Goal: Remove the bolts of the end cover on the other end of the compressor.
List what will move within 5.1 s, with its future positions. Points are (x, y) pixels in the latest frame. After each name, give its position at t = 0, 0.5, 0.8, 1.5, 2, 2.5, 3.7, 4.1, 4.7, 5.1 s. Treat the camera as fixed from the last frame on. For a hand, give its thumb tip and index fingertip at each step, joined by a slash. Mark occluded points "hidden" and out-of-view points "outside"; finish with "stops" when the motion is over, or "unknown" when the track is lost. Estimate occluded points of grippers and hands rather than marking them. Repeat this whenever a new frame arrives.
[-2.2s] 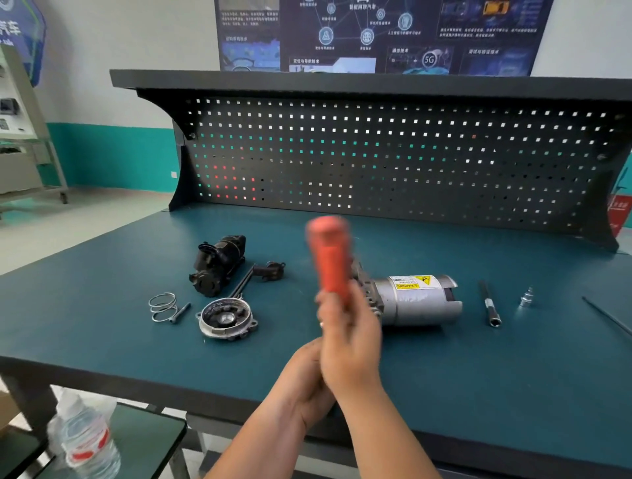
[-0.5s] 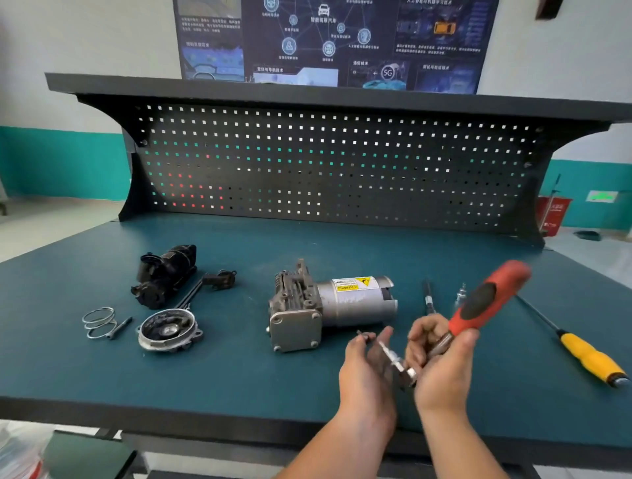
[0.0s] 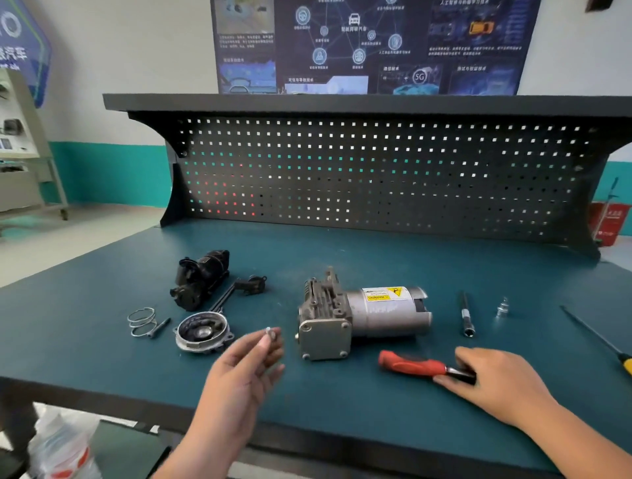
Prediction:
red-handled ratchet wrench: (439, 369) (439, 367) (438, 367) (439, 368) (475, 311) (437, 334) hidden (433, 331) (400, 301) (336, 292)
short silver bolt: (269, 332) hidden hidden hidden (230, 303) stops
left hand: (267, 341)/(278, 335) (167, 305)/(169, 306) (234, 284)/(240, 283) (257, 286)/(250, 276) (345, 331)/(343, 306) (344, 330)/(343, 305) (349, 338)/(351, 361) (356, 333)/(356, 355) (351, 336)/(363, 347) (347, 339)/(360, 341)
right hand: (434, 373)/(475, 375) (434, 376)/(470, 378) (434, 375)/(470, 378) (438, 375)/(465, 368) (463, 316)/(462, 348) (414, 329)/(396, 335) unknown

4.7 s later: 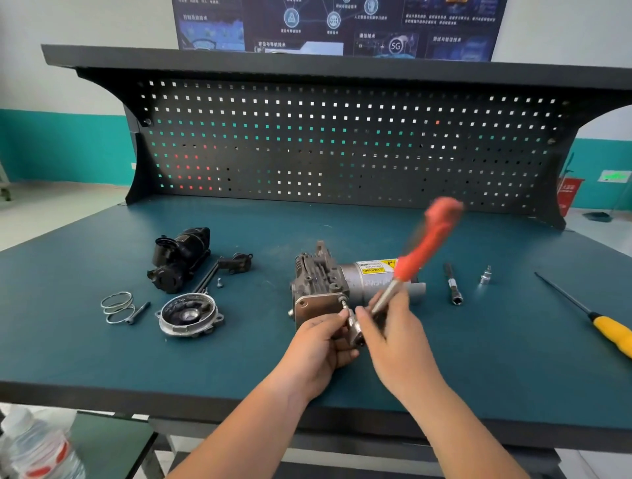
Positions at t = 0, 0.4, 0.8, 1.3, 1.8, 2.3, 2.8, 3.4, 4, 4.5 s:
red-handled ratchet wrench: (403, 273) (337, 266) (308, 273) (402, 276) (280, 298) (422, 289) (396, 252) (323, 261) (282, 279) (352, 263)
left hand: (350, 310)/(364, 320) (345, 314)/(361, 314) (345, 315)/(358, 312) (343, 307)/(357, 307) (344, 321)/(355, 301) (341, 304)/(359, 306) (345, 302)/(361, 305) (344, 311)/(355, 304) (340, 313)/(350, 303) (352, 309)/(366, 308)
right hand: (352, 306)/(368, 306) (324, 300)/(338, 290) (312, 304)/(324, 296) (347, 300)/(359, 306) (309, 309)/(315, 305) (362, 302)/(371, 305) (351, 286)/(361, 291) (319, 294)/(334, 296) (302, 302)/(309, 301) (330, 298)/(339, 303)

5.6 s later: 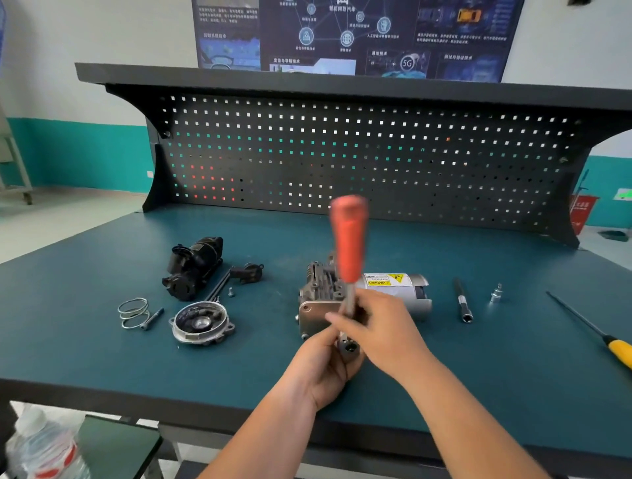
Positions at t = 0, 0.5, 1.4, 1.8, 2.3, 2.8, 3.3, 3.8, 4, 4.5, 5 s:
red-handled ratchet wrench: (350, 277) (328, 276) (329, 282) (423, 295) (412, 291) (422, 301) (402, 290) (316, 272) (431, 306) (397, 282) (319, 265)
left hand: (352, 320)/(363, 315) (349, 314)/(364, 315) (345, 325)/(352, 327) (353, 318)/(367, 321) (345, 316)/(364, 317) (344, 318)/(357, 322) (343, 320)/(358, 322) (351, 331)/(362, 324) (347, 319)/(366, 322) (345, 312)/(361, 315) (348, 330)/(362, 323)
right hand: (326, 311)/(344, 320) (314, 310)/(335, 316) (318, 318)/(331, 318) (360, 318)/(369, 324) (353, 309)/(358, 315) (422, 277)/(374, 292) (449, 267)/(380, 298) (305, 259)/(321, 310) (468, 293)/(410, 315) (420, 257)/(379, 289) (314, 252)/(318, 297)

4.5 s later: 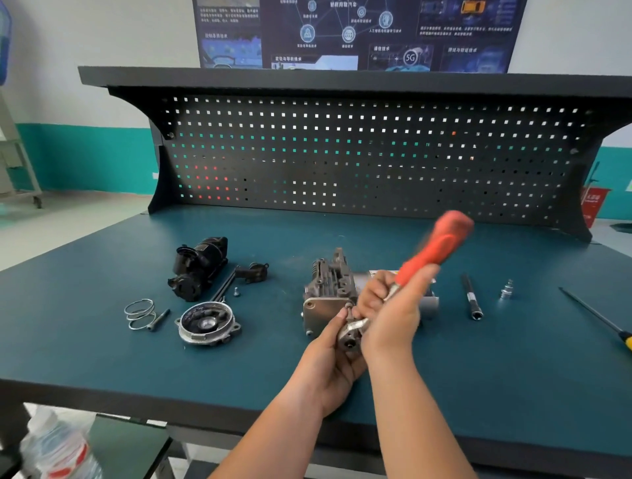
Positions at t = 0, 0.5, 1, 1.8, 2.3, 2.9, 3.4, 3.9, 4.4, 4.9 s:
red-handled ratchet wrench: (405, 279) (324, 264) (412, 269) (422, 234) (378, 244) (413, 245) (443, 266) (427, 240) (375, 243) (411, 242)
silver compressor body with yellow label: (361, 294) (361, 294) (364, 292) (378, 264) stops
short silver bolt: (349, 307) (350, 306) (352, 305) (377, 271) (377, 272) (378, 272) (372, 276) stops
left hand: (351, 311)/(368, 314) (355, 330)/(369, 322) (345, 313)/(343, 272) (358, 264)/(359, 279) (392, 293)/(395, 292) (384, 286)/(388, 290) (380, 280)/(388, 285) (383, 284)/(389, 287) (381, 298)/(386, 293) (387, 287)/(392, 288)
right hand: (428, 253)/(385, 287) (319, 250)/(324, 296) (433, 250)/(396, 287) (440, 211)/(415, 252) (372, 229)/(376, 271) (425, 218)/(403, 257) (474, 255)/(436, 271) (444, 218)/(414, 254) (369, 234)/(374, 263) (422, 218)/(399, 256)

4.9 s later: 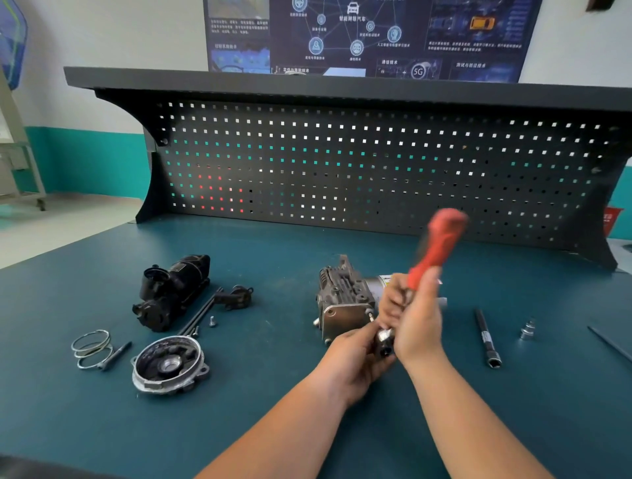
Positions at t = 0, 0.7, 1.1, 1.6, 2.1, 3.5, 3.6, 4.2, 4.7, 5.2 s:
red-handled ratchet wrench: (417, 278) (405, 289) (454, 313) (458, 292) (421, 277) (456, 309) (455, 294) (456, 308) (412, 270) (338, 313)
left hand: (386, 326)/(393, 329) (385, 329)/(393, 331) (383, 320)/(388, 325) (380, 318)/(388, 324) (382, 326)/(390, 329) (383, 318)/(392, 326) (383, 322)/(390, 331) (380, 321)/(385, 329) (383, 325)/(378, 330) (358, 320)/(373, 320)
right hand: (432, 250)/(402, 294) (413, 260)/(395, 305) (491, 295)/(447, 313) (478, 277)/(438, 304) (425, 255)/(411, 298) (480, 293)/(447, 309) (477, 283)/(443, 306) (482, 293)/(446, 310) (411, 250)/(397, 294) (322, 314)/(338, 333)

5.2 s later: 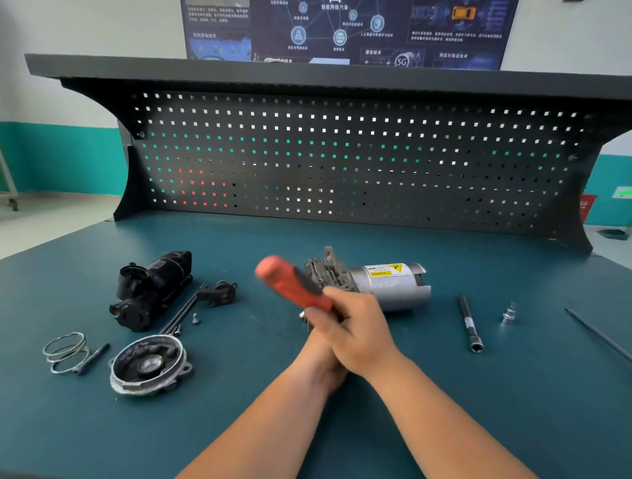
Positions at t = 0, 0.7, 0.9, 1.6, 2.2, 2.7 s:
red-handled ratchet wrench: (321, 304) (380, 280) (427, 269) (420, 276) (415, 268) (405, 270)
short silver bolt: (355, 304) (356, 305) (356, 305) (342, 311) (269, 299) hidden
left hand: (344, 311)/(358, 310) (364, 319)/(368, 323) (371, 308)/(372, 313) (355, 311)/(352, 323) (274, 301)/(288, 295) (195, 333)/(197, 327)
right hand: (305, 306)/(321, 325) (378, 270)/(366, 307) (439, 252)/(410, 287) (407, 265)/(389, 279) (404, 267)/(384, 285) (396, 267)/(375, 290)

